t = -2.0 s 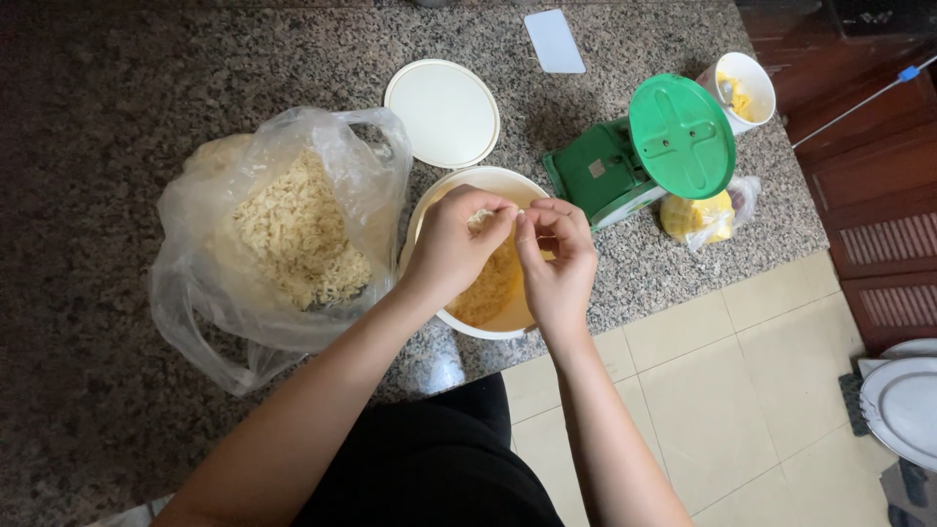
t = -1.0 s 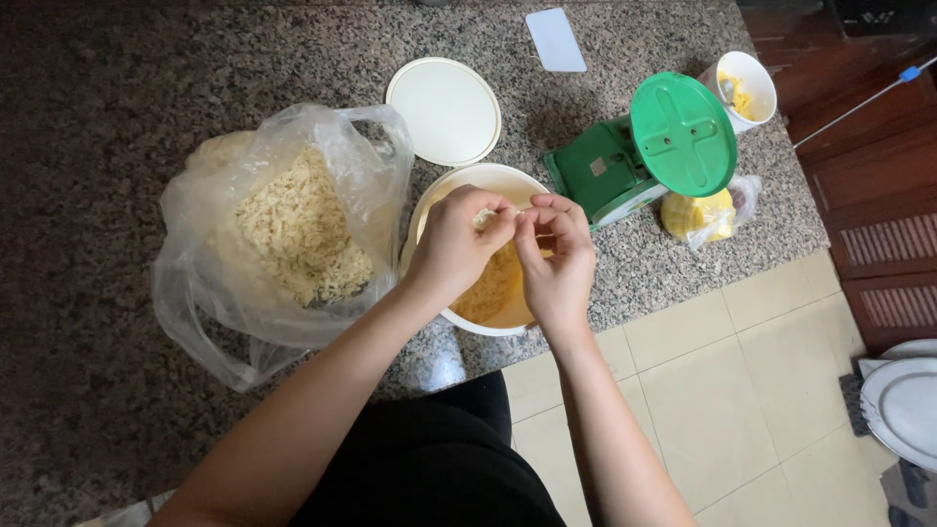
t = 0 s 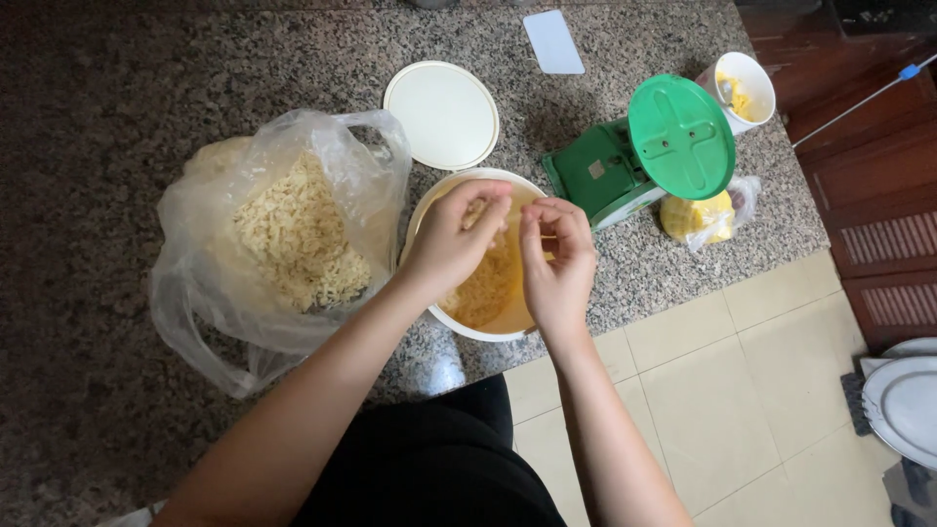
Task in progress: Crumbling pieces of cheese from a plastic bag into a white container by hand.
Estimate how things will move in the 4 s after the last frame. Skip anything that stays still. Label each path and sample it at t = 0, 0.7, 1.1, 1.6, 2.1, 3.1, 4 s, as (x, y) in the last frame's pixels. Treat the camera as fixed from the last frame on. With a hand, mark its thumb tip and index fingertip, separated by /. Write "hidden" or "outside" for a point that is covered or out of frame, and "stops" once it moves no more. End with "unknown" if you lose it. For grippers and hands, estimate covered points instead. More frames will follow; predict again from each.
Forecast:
right hand: (529, 215)/(527, 211) (543, 210)/(536, 210) (529, 211)/(528, 214) (553, 212)/(546, 212) (540, 214)/(534, 214) (521, 216)/(523, 215) (553, 213)/(554, 208)

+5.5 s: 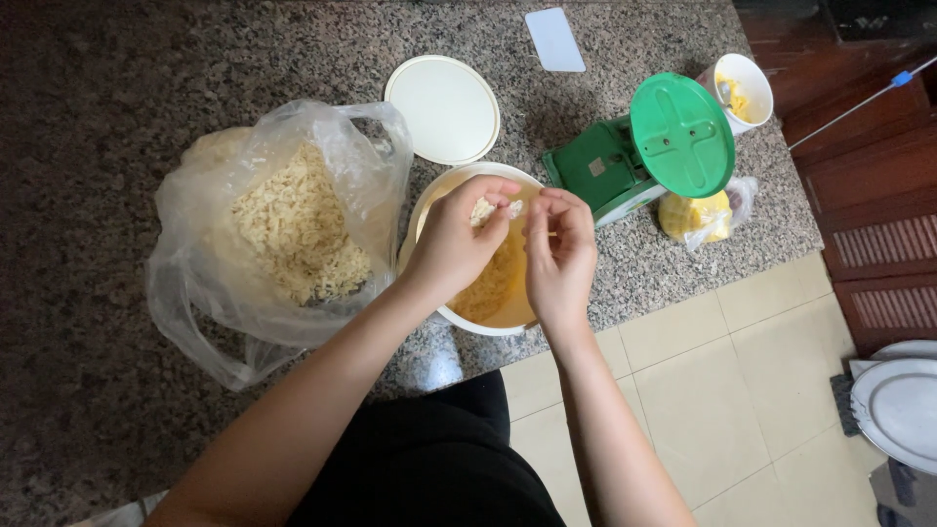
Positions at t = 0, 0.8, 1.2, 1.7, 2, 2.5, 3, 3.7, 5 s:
clump of pale shredded cheese: (482, 211) (481, 209) (482, 215) (493, 218) (497, 224) (484, 213) stops
left hand: (508, 211)/(520, 190) (506, 207)/(517, 186) (520, 214)/(518, 203) (477, 164)/(510, 183) (494, 179)/(507, 160) (510, 210)/(514, 196) (510, 208)/(513, 199) (523, 206)/(519, 203) (516, 206)/(511, 203)
right hand: (542, 205)/(537, 207) (531, 211)/(529, 215) (546, 210)/(547, 202) (513, 215)/(513, 216) (509, 218)/(506, 228) (523, 213)/(522, 217) (527, 215)/(521, 220) (535, 211)/(529, 222) (529, 217)/(525, 210)

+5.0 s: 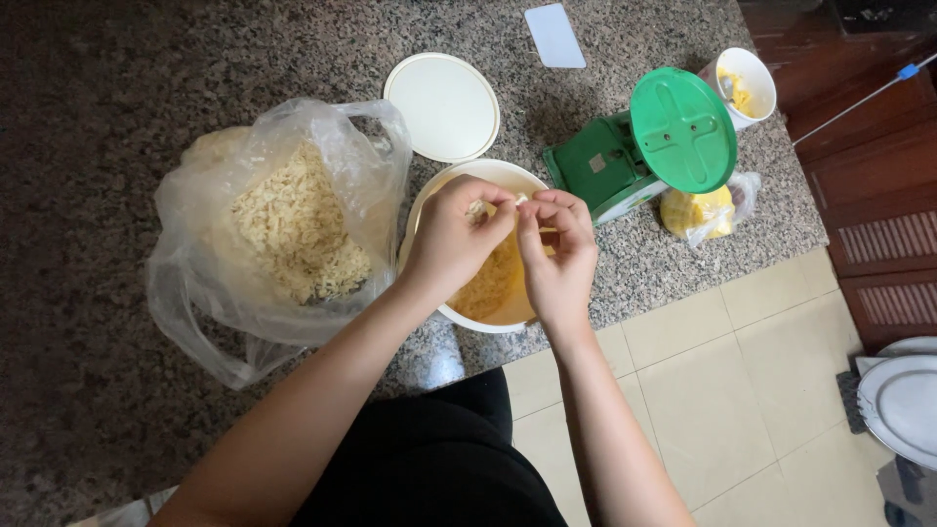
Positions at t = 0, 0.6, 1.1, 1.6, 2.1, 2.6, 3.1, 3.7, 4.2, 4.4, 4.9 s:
clump of pale shredded cheese: (480, 211) (481, 215) (482, 215) (482, 214) (482, 213) (485, 202) (493, 198) (490, 191) (511, 163) (505, 166) (502, 178)
left hand: (515, 203)/(509, 200) (518, 210)/(513, 205) (513, 210)/(508, 206) (511, 211)/(505, 209) (510, 209)/(502, 211) (508, 194)/(508, 191) (522, 199)/(518, 196) (516, 193)/(518, 184) (524, 136)/(536, 152) (508, 134)/(527, 138) (495, 172)/(513, 138)
right hand: (527, 214)/(524, 208) (527, 213)/(526, 215) (526, 213)/(524, 216) (519, 214)/(516, 212) (537, 210)/(531, 214) (564, 202)/(560, 211) (530, 200)/(529, 199) (556, 195)/(554, 191) (577, 176)/(573, 170) (563, 173)/(553, 182) (519, 197)/(526, 186)

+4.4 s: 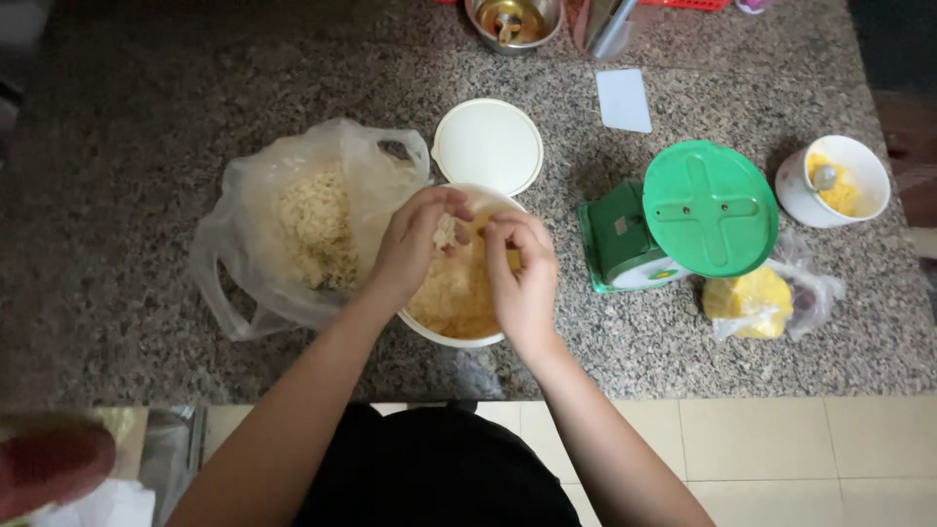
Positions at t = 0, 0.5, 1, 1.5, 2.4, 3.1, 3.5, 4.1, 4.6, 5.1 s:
clump of pale shredded cheese: (445, 230) (444, 242) (436, 250) (429, 254) (459, 271) (485, 249) (480, 245) (503, 226) (476, 241) (463, 237)
left hand: (437, 203)/(460, 197) (434, 240)/(447, 202) (452, 245)/(450, 227) (441, 245)/(446, 228) (455, 252)/(457, 249) (378, 277)/(386, 269) (476, 258)/(477, 251) (440, 246)/(439, 238) (475, 242)/(479, 250) (469, 241)/(466, 239)
right hand: (493, 227)/(487, 237) (456, 261)/(460, 250) (473, 239)/(470, 238) (493, 222)/(490, 230) (497, 218)/(491, 235) (495, 232)/(489, 243) (501, 226)/(494, 241) (531, 215)/(516, 228) (488, 235)/(484, 235) (479, 247)/(474, 244)

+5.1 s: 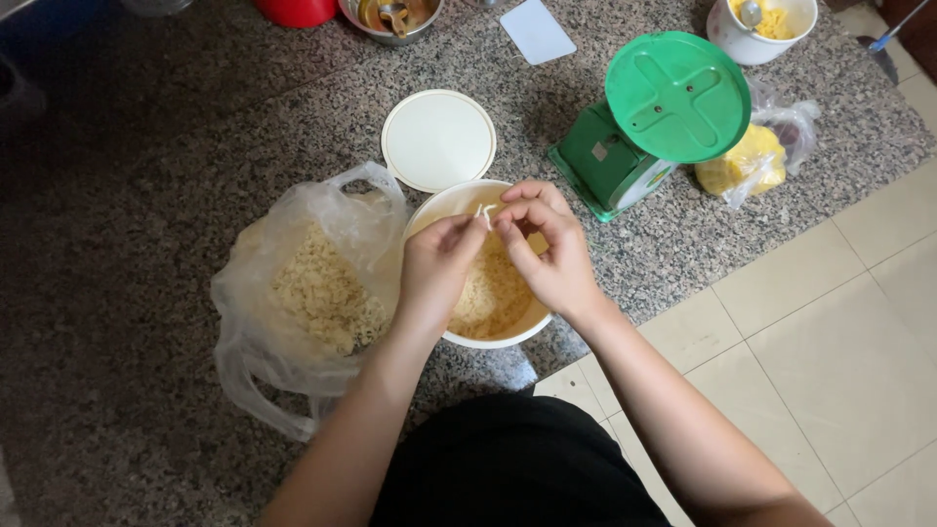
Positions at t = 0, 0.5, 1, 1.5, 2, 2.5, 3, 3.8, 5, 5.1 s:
left hand: (490, 218)/(489, 217) (480, 231)/(480, 225) (460, 222)/(463, 220) (485, 226)/(486, 220) (473, 229)/(474, 226) (473, 224)/(473, 218) (483, 222)/(475, 209) (482, 228)/(484, 213) (469, 221)/(472, 216) (471, 221)/(474, 215)
right hand: (501, 223)/(496, 221) (495, 224)/(494, 220) (529, 196)/(524, 200) (496, 218)/(495, 217) (504, 218)/(501, 217) (524, 203)/(529, 194) (507, 209)/(505, 202) (496, 220)/(493, 222) (539, 196)/(535, 199) (523, 199)/(522, 197)

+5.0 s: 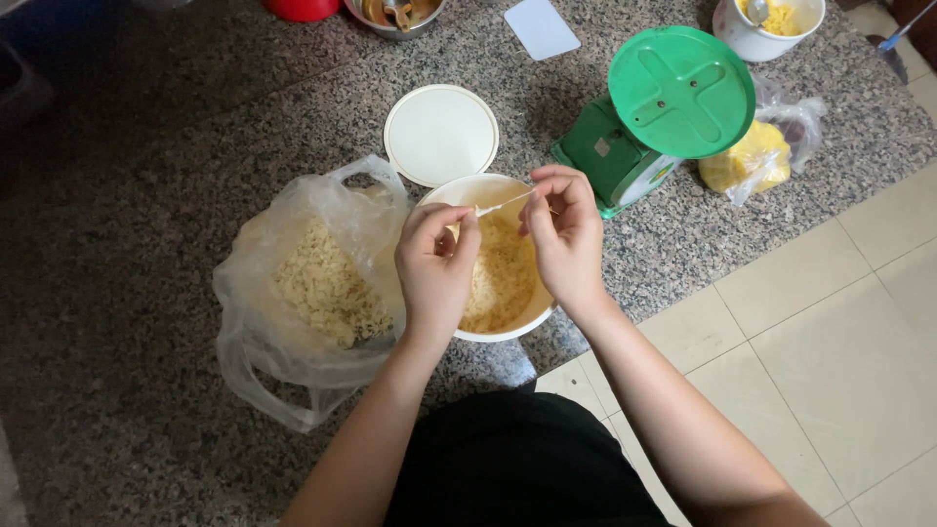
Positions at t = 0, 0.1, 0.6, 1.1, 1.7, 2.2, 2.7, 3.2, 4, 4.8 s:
clump of pale shredded cheese: (489, 209) (485, 212) (482, 216) (492, 207) (448, 226) hidden hidden hidden hidden hidden
clump of pale shredded cheese: hidden hidden hidden hidden hidden hidden hidden hidden (307, 322) (470, 232)
left hand: (469, 219)/(472, 214) (471, 219)/(474, 212) (476, 223)/(477, 211) (466, 220)/(468, 212) (461, 229)/(459, 217) (469, 229)/(456, 199) (331, 321)/(330, 311) (335, 339)/(339, 341) (301, 302)/(307, 289) (467, 225)/(468, 195)
right hand: (539, 194)/(536, 197) (523, 196)/(522, 195) (488, 222)/(488, 217) (532, 194)/(530, 196) (519, 208)/(510, 198) (515, 205)/(500, 200) (509, 212)/(500, 208) (504, 218)/(497, 212) (505, 216)/(496, 214) (489, 227)/(487, 219)

